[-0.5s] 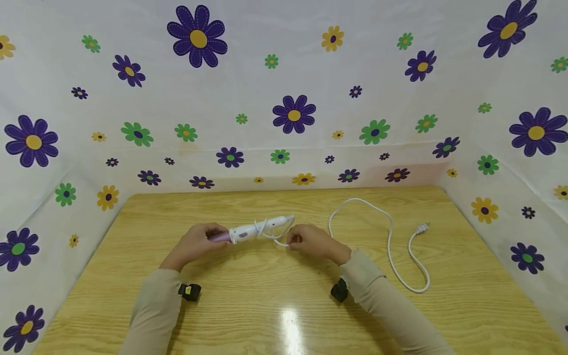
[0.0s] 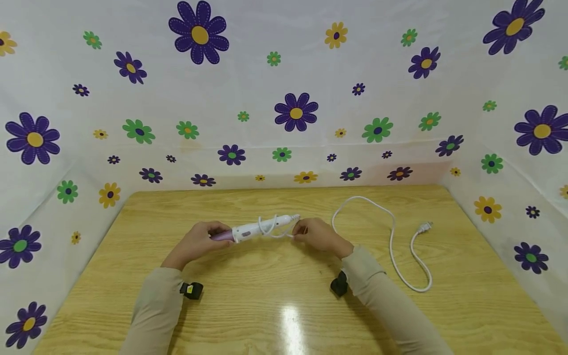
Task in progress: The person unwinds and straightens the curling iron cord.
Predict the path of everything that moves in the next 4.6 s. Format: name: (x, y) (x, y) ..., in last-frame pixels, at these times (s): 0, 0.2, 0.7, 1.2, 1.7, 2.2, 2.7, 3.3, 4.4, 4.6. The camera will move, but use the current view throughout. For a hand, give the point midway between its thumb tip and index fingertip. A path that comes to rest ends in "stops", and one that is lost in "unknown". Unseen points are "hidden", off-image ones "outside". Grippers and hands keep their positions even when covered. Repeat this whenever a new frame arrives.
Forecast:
white and purple curling iron with cord: (256, 229) (257, 233) (257, 234) (253, 228) (249, 221) (243, 220) (247, 224) (250, 236) (237, 231) (229, 225)
left hand: (236, 236) (237, 238) (238, 241) (235, 237) (231, 232) (227, 230) (229, 234) (231, 243) (219, 240) (212, 236)
right hand: (294, 236) (297, 232) (303, 220) (306, 230) (306, 239) (310, 238) (315, 233) (315, 224) (338, 212) (342, 216)

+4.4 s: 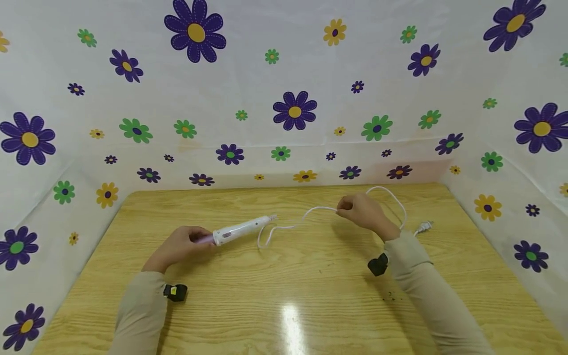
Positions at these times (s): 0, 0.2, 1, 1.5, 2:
white and purple curling iron with cord: (235, 231) (227, 225) (203, 225) stops
left hand: (218, 239) (211, 235) (191, 235) stops
right hand: (337, 211) (341, 215) (339, 224) stops

